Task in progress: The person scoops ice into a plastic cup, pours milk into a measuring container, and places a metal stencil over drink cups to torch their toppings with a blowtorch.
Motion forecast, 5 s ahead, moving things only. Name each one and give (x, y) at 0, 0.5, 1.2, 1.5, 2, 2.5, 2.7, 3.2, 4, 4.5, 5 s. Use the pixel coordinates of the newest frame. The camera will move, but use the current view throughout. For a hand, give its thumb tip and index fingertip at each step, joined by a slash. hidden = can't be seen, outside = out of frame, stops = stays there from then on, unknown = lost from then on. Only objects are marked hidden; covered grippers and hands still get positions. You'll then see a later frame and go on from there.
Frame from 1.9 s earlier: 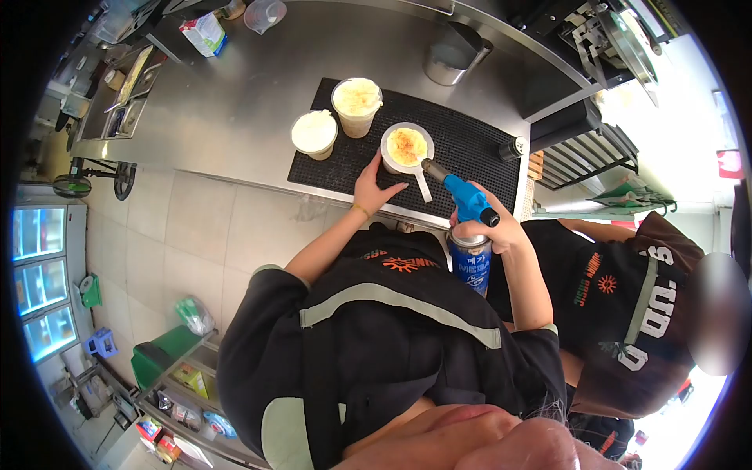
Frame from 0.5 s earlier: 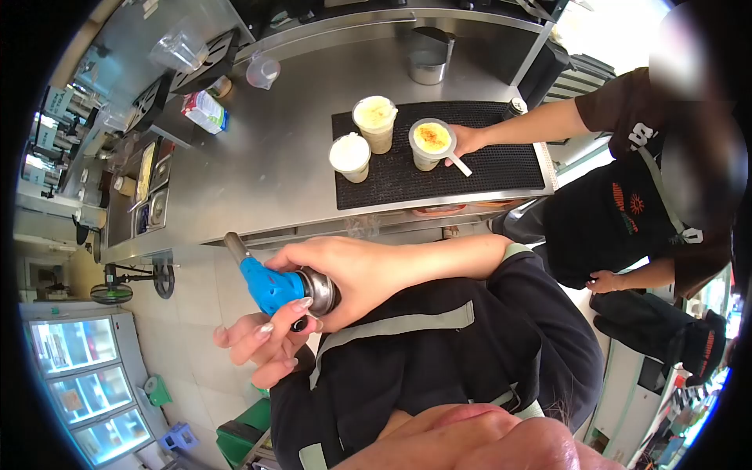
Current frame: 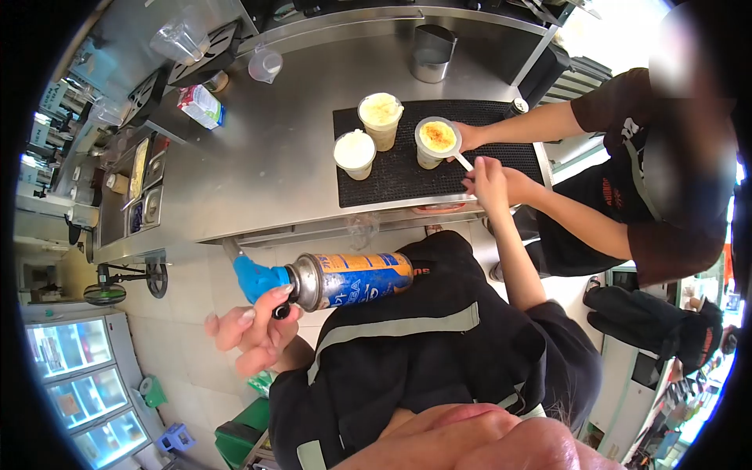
blue blowtorch with gas canister: (315, 281) (333, 277) (342, 281) (332, 280) (349, 270) (370, 250) (376, 239) (412, 194) (493, 154) (514, 163) (503, 172)
metal ring stencil with handle: (438, 139) (437, 138) (384, 76) (375, 109) (379, 112) (376, 114) (389, 115) (419, 120) stops
drink cup with yellow sugared topping: (381, 119) (381, 119) (381, 119) (381, 119) (381, 119) (376, 118) (389, 120) (415, 128) (424, 115) (424, 115) (418, 124)
left hand: (292, 305)/(263, 337) (312, 294)/(277, 329) (325, 295)/(303, 312) (315, 288)/(283, 317) (334, 281)/(302, 308) (355, 266)/(340, 266) (363, 255)/(348, 249) (401, 211)/(392, 212) (493, 166)/(504, 150) (423, 184)/(394, 166) (423, 144)/(400, 133)
right hand: (470, 158)/(475, 161) (464, 159)/(478, 155) (414, 119)/(409, 124) (389, 131)/(394, 137) (408, 135)/(408, 137) (371, 143)/(377, 116) (382, 141)/(386, 123) (433, 153)/(437, 122) (492, 176)/(472, 107) (502, 156)/(494, 131) (492, 172)/(482, 147)

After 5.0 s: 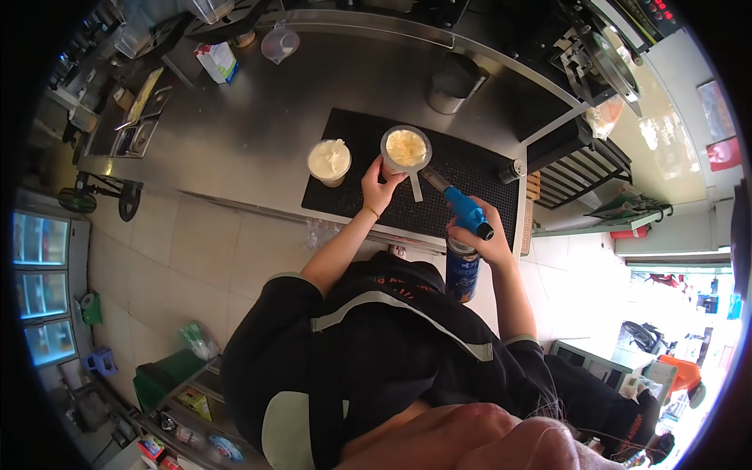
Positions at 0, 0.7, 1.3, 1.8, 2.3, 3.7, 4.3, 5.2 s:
blue blowtorch with gas canister: (464, 239) (456, 225) (455, 223) (472, 223) (473, 239) (479, 233) (469, 237) (461, 229)
left hand: (403, 174)/(386, 155) (397, 172)/(391, 159) (397, 172)/(390, 158) (400, 182)/(384, 159) (489, 235)/(518, 229) (472, 222)/(482, 215) (403, 176)/(386, 158) (397, 176)/(390, 164)
right hand: (452, 235)/(454, 205) (441, 221)/(442, 198) (441, 218)/(441, 196) (457, 212)/(467, 188) (464, 222)/(477, 205) (475, 227)/(475, 197) (461, 241)/(448, 202) (453, 229)/(440, 195)

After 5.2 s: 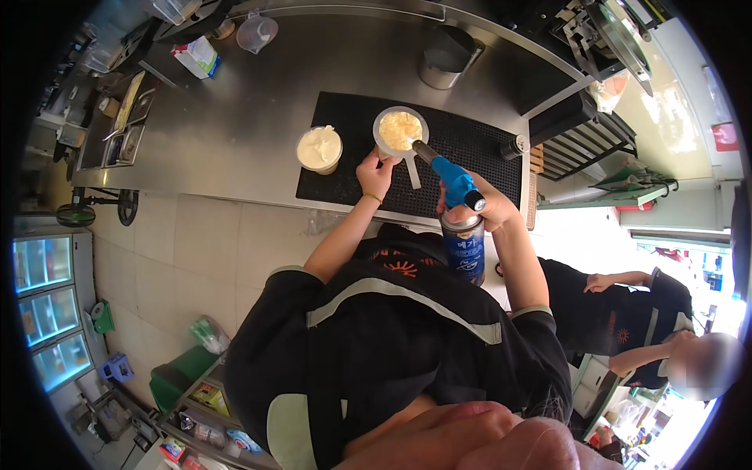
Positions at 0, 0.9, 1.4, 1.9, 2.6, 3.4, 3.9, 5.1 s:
blue blowtorch with gas canister: (462, 219) (460, 222) (457, 222) (460, 222) (457, 213) (459, 216) (466, 216) (218, 242)
left hand: (393, 158)/(385, 146) (395, 159)/(385, 146) (394, 158)/(384, 144) (394, 158)/(384, 144) (394, 158)/(383, 143) (399, 161)/(377, 139) (475, 200)/(478, 172) (264, 230)/(223, 210)
right hand: (453, 220)/(439, 181) (452, 217)/(437, 177) (450, 219)/(436, 186) (452, 219)/(435, 188) (452, 210)/(437, 173) (452, 211)/(439, 182) (460, 187)/(474, 166) (416, 170)/(406, 179)

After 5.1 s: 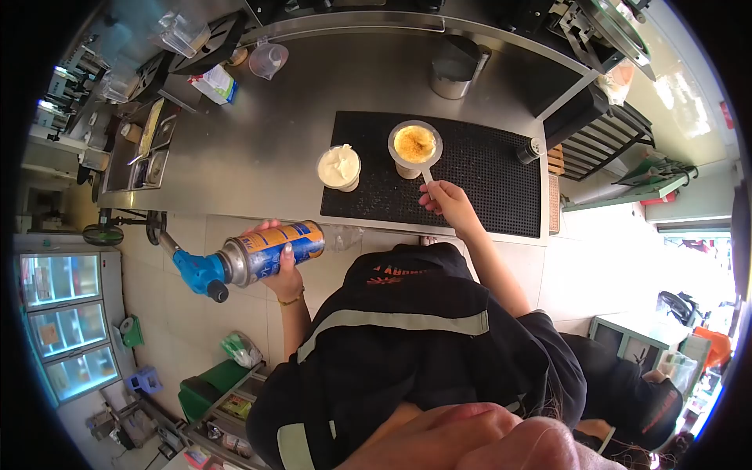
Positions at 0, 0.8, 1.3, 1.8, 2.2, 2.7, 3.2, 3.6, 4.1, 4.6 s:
blue blowtorch with gas canister: (244, 258) (246, 281) (251, 272) (252, 276) (266, 283) (257, 288) (266, 260) (265, 259) (271, 274) (265, 271)
drink cup with yellow sugared topping: (414, 150) (414, 150) (435, 132) (510, 89) stops
drink cup with white cream topping: (340, 168) (340, 168) (340, 168) (340, 168) (340, 168) (392, 154) (411, 148) stops
small metal shaker: (530, 150) (530, 150) (530, 150) (530, 150) (530, 150) (530, 150) (530, 150) (523, 142) (424, 111) (417, 121)
left hand: (287, 246)/(248, 229) (285, 261)/(245, 253) (291, 254)/(251, 243) (292, 258)/(250, 247) (304, 266)/(257, 254) (298, 270)/(254, 257) (308, 251)/(267, 230) (310, 252)/(266, 231) (310, 266)/(270, 249) (302, 261)/(265, 245)
right hand: (432, 182)/(423, 191) (456, 134)/(462, 115) (416, 148)/(432, 121) (491, 89)/(520, 90) (377, 192)/(392, 139) (380, 175)/(389, 143) (445, 185)/(468, 146) (507, 147)/(522, 132) (441, 109)/(416, 97) (430, 120)/(408, 107)

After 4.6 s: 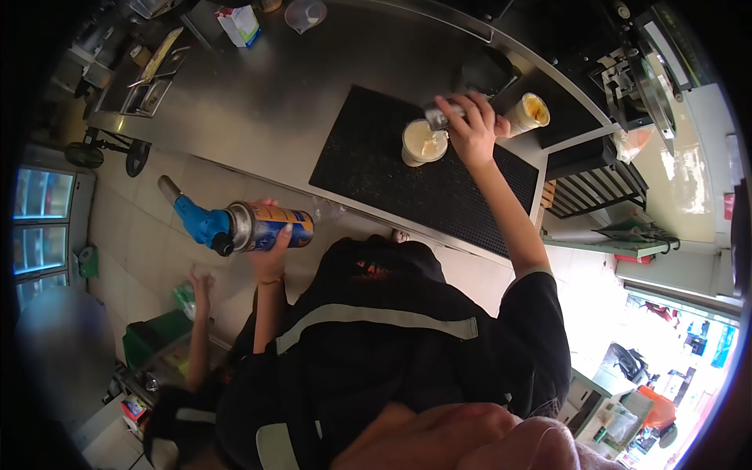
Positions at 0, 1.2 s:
blue blowtorch with gas canister: (247, 227) (422, 221)
small metal shaker: (444, 117) (472, 148)
left hand: (288, 225)/(253, 199) (421, 246)/(428, 201)
right hand: (455, 120)/(439, 101) (482, 158)/(483, 134)

